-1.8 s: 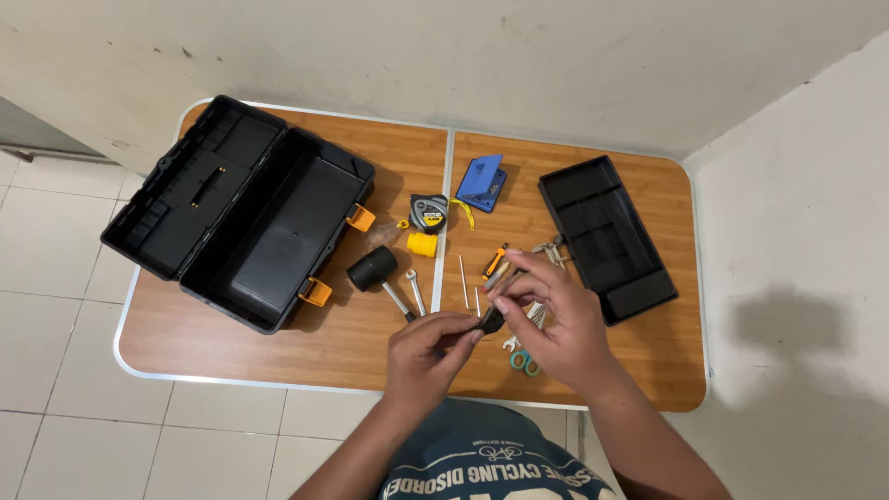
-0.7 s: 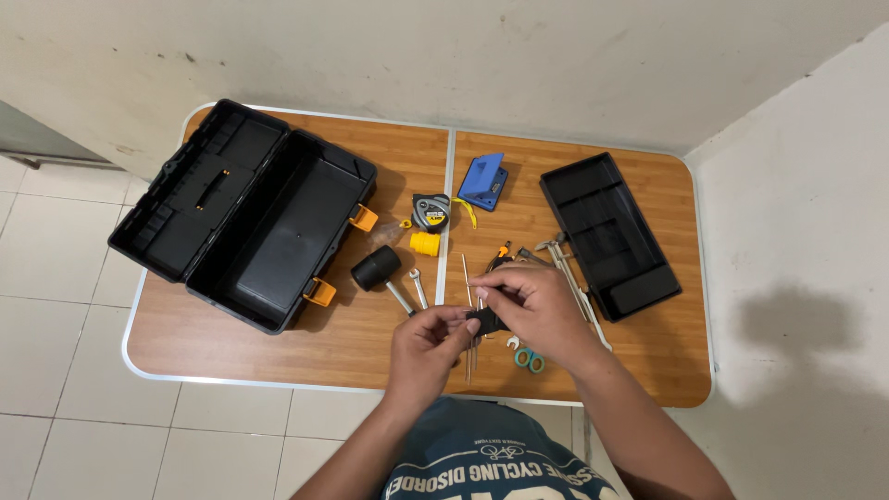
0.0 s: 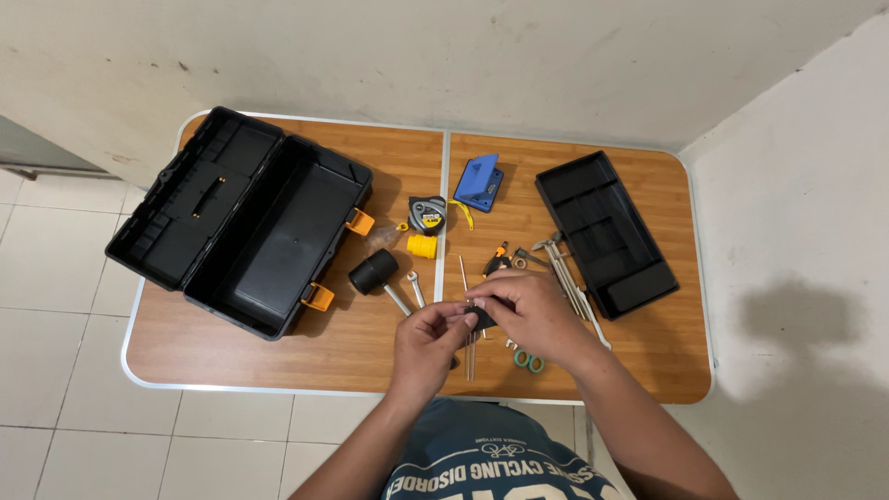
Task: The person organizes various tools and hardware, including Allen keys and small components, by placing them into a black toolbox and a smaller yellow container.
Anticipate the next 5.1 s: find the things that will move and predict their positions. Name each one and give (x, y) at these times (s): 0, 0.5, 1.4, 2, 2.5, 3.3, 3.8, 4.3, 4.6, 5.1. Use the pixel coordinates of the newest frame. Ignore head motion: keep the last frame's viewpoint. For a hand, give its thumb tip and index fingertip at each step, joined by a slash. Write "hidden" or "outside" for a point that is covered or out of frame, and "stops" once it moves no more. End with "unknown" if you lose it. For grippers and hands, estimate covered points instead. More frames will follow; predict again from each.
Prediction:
black Allen key holder: (482, 317) (480, 318) (482, 312) (479, 314) (476, 316) (468, 301) (424, 294) (409, 288) (416, 284) (443, 285)
medium silver Allen key: (472, 304) (472, 304) (472, 304) (472, 304) (472, 304) (472, 304) (472, 304) (451, 286) (454, 283) (490, 274)
left hand: (470, 317)/(470, 312) (469, 318)/(469, 313) (470, 318)/(472, 311) (465, 323)/(466, 313) (464, 324)/(463, 312) (447, 320)/(447, 306) (402, 312)/(401, 300) (385, 304)/(386, 294) (391, 301)/(393, 291) (418, 303)/(418, 292)
right hand: (480, 301)/(471, 294) (479, 304)/(471, 301) (466, 313)/(465, 303) (463, 312)/(464, 304) (466, 308)/(466, 303) (474, 291)/(473, 288) (487, 332)/(500, 329) (493, 330)/(495, 331) (495, 322)/(500, 321) (521, 292)/(511, 287)

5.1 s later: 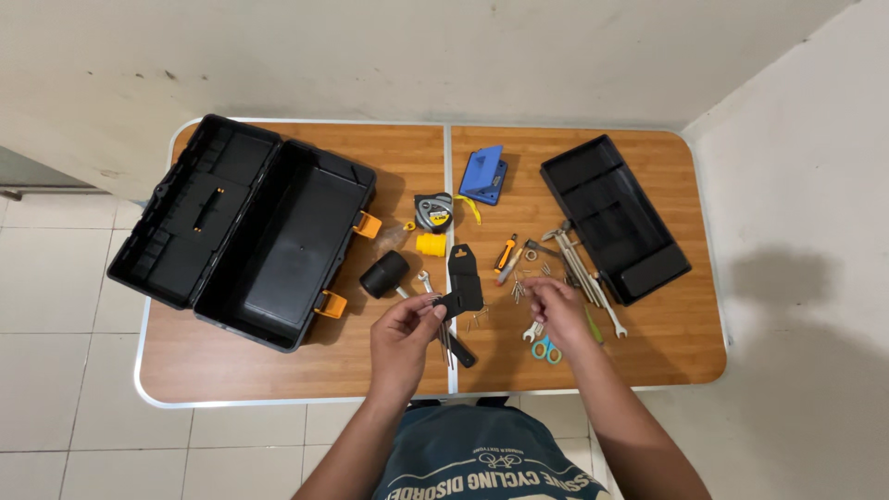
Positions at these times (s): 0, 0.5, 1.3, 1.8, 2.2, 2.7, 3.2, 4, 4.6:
black Allen key holder: (463, 289) (485, 293) (521, 311) (521, 312) (521, 312) (518, 313) (512, 317) (503, 314) (506, 296)
medium silver Allen key: (529, 285) (588, 244) (541, 287) (537, 288) (535, 291) (525, 301) (517, 323) (508, 356) hidden
left hand: (439, 310)/(437, 298) (463, 314)/(460, 300) (497, 335)/(495, 319) (499, 338)/(497, 320) (496, 337)/(496, 319) (496, 334)/(493, 317) (493, 329)/(490, 313) (485, 324)/(485, 310) (477, 321)/(476, 308)
right hand: (537, 288)/(526, 284) (611, 236)/(600, 231) (536, 240)/(527, 229) (529, 241)/(521, 230) (523, 245)/(516, 232) (510, 262)/(503, 251) (504, 288)/(496, 271) (498, 315)/(491, 303) (510, 284)/(517, 246)

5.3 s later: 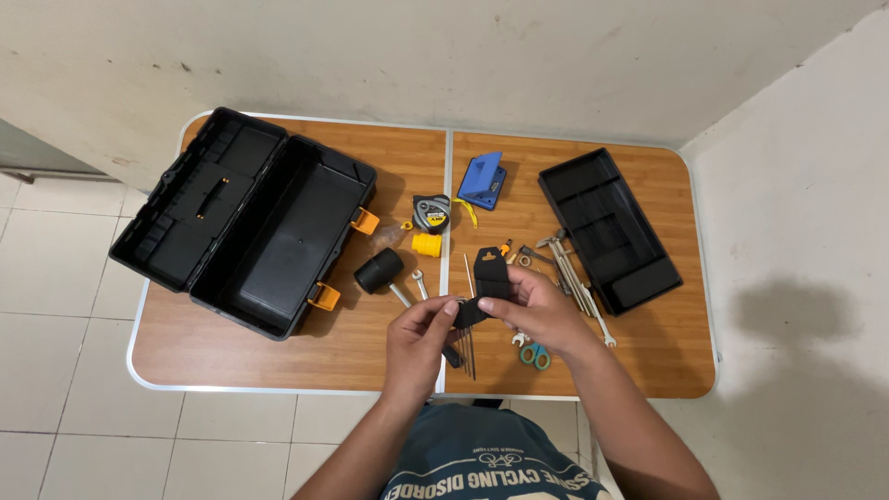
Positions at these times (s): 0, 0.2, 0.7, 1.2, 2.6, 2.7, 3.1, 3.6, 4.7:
black Allen key holder: (486, 287) (486, 288) (484, 286) (481, 284) (419, 282) (418, 281) (432, 284) (463, 288) (503, 304)
long silver Allen key: (468, 275) (468, 275) (468, 275) hidden (474, 275) (473, 274) (474, 250) (529, 250) (504, 275)
left hand: (451, 307)/(460, 301) (451, 308)/(459, 302) (449, 305)/(458, 300) (453, 315)/(454, 302) (392, 315)/(391, 296) (390, 315)/(390, 292) (402, 313)/(398, 280) (437, 319)/(434, 290) (482, 330)/(475, 308)
right hand: (483, 304)/(478, 285) (481, 304)/(478, 287) (479, 303)/(476, 284) (475, 300)/(474, 283) (484, 293)/(489, 294) (484, 291)/(490, 293) (486, 277)/(490, 274) (544, 238)/(541, 233) (513, 265)/(508, 245)

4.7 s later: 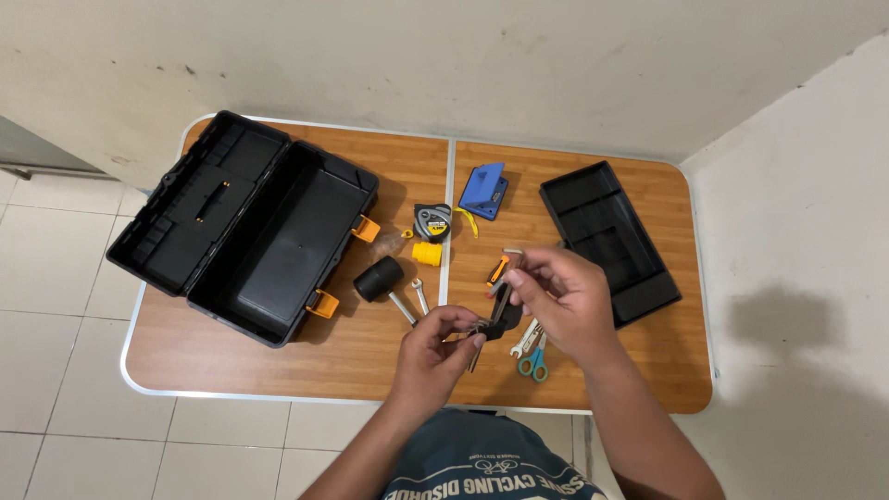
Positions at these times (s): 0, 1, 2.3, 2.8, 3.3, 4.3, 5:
black Allen key holder: (501, 315) (512, 326) (507, 331) (505, 336) (512, 335) (505, 331) (502, 330)
left hand: (479, 340)/(473, 318) (485, 348)/(484, 323) (493, 342)/(494, 322) (487, 328)/(490, 322) (490, 337)/(492, 330) (490, 329)/(489, 323) (482, 318)/(485, 318)
right hand: (513, 277)/(508, 256) (515, 265)/(513, 244) (499, 274)/(496, 281) (497, 277)/(495, 284) (507, 271)/(499, 279) (493, 268)/(489, 275) (494, 265)/(492, 276)

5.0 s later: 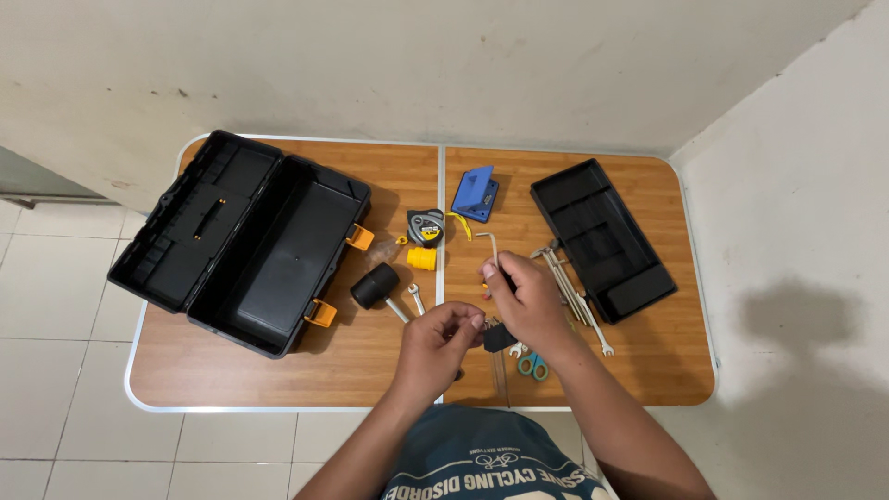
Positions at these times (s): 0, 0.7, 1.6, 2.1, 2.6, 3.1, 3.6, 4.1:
black Allen key holder: (499, 331) (499, 330) (498, 327) (500, 326) (508, 318) (512, 323) (488, 315) (492, 297)
long silver Allen key: (496, 271) (495, 271) (504, 271) (502, 271) (499, 276) (505, 286) (473, 334) hidden
left hand: (478, 320)/(482, 319) (478, 314)/(495, 320) (480, 325)/(480, 327) (485, 327)/(490, 321) (483, 322)/(485, 320) (485, 327)/(488, 329) (467, 305)/(469, 309) (465, 304)/(470, 306)
right hand: (486, 267)/(486, 277) (485, 268)/(482, 274) (493, 267)/(489, 272) (490, 268)/(484, 275) (491, 258)/(497, 268) (504, 269)/(500, 248) (485, 291)/(471, 287) (494, 297)/(502, 248)

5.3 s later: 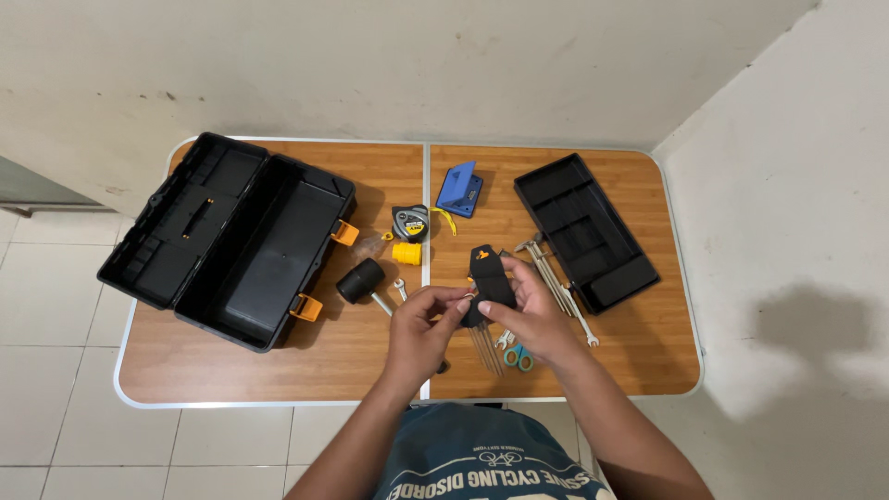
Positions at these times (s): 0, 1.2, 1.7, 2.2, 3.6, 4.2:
black Allen key holder: (488, 285) (454, 315) (487, 319) (491, 328) (456, 331) (465, 322)
left hand: (465, 304)/(467, 294) (429, 325)/(432, 328) (467, 349)/(468, 339) (482, 355)/(481, 354) (461, 356)/(456, 350) (464, 350)/(460, 347)
right hand: (484, 305)/(491, 260) (448, 331)/(455, 301) (478, 334)/(479, 316) (495, 343)/(493, 331) (560, 260)/(562, 262) (565, 261)/(551, 252)

